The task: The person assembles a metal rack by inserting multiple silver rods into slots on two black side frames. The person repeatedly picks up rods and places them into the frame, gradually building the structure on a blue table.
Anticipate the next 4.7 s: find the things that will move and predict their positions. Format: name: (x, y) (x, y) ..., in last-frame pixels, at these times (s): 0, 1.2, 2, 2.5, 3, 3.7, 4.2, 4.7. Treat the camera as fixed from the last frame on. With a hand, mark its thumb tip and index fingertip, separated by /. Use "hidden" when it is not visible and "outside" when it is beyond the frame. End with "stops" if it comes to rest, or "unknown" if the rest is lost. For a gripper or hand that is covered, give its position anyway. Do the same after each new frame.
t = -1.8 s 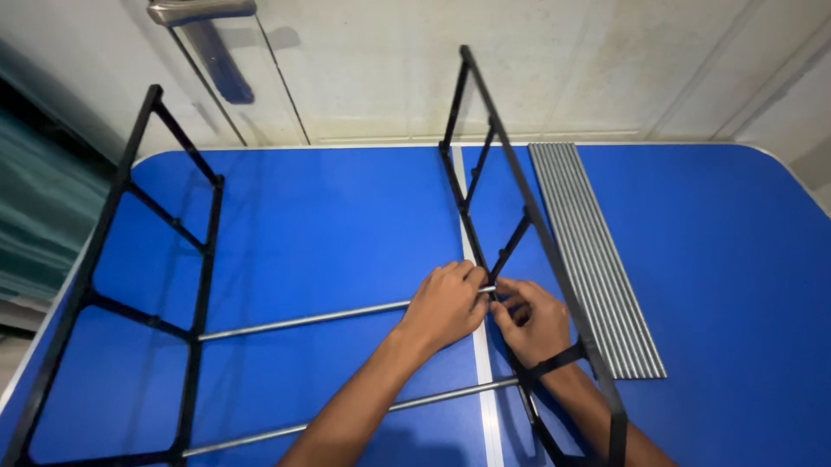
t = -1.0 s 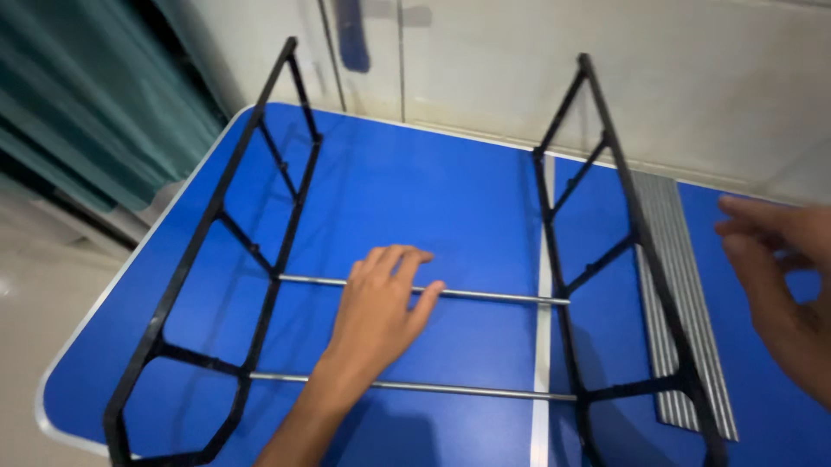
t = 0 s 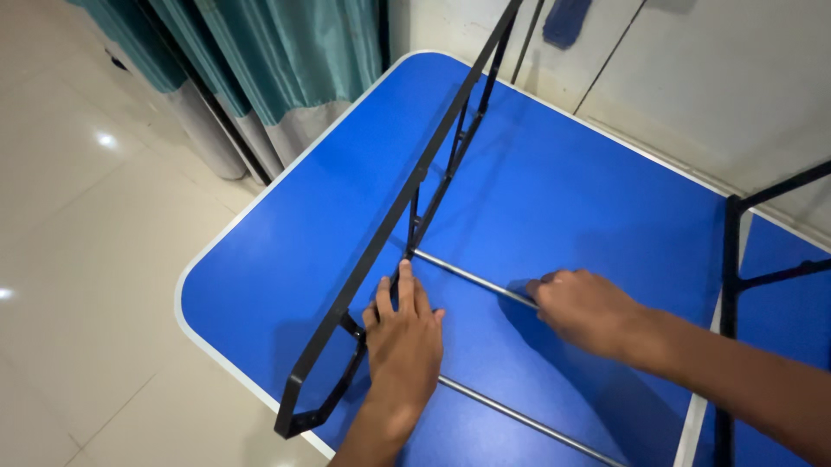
silver metal rod: (556, 313) (552, 307) (591, 300) outside outside outside (821, 428) (811, 420)
left hand: (441, 312)/(411, 279) (439, 308)/(408, 277) (445, 305)/(418, 271) (779, 378)/(763, 336) outside outside outside outside
right hand: (543, 313)/(540, 300) (541, 302)/(531, 292) (561, 289)/(558, 263) outside outside outside outside outside

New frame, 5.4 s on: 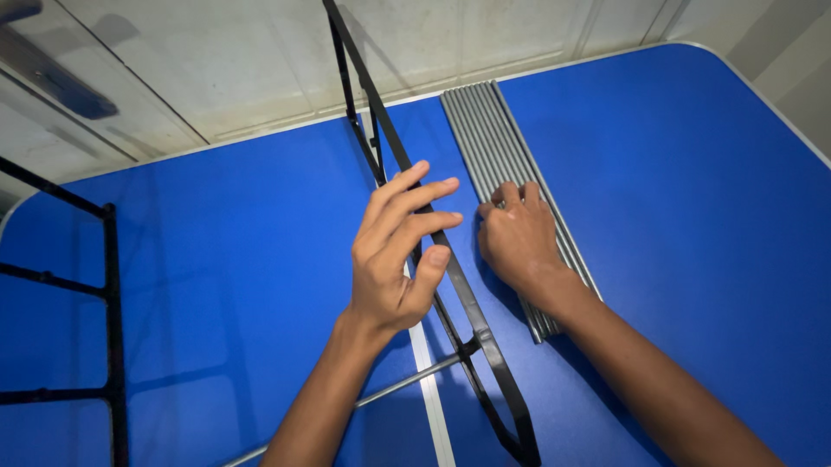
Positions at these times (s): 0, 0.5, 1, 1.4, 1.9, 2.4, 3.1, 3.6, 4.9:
silver metal rod: (356, 405) (356, 405) (356, 405) (356, 405) (356, 405) (285, 399) stops
black rack side frame: (415, 214) (415, 214) (415, 214) (415, 214) (415, 214) (397, 204) (387, 206) stops
left hand: (452, 242)/(455, 221) (452, 243)/(455, 221) (454, 241)/(458, 222) (455, 243)/(463, 210) (415, 365)/(408, 339) (397, 363)/(398, 346) (406, 356)/(401, 348) stops
right hand: (486, 226)/(484, 214) (481, 224)/(492, 181) (481, 221)/(492, 179) (478, 220)/(492, 176) (465, 316)/(443, 285) (431, 340)/(421, 323) (421, 339)/(412, 314) (419, 336)/(416, 320) (430, 343)/(424, 322)

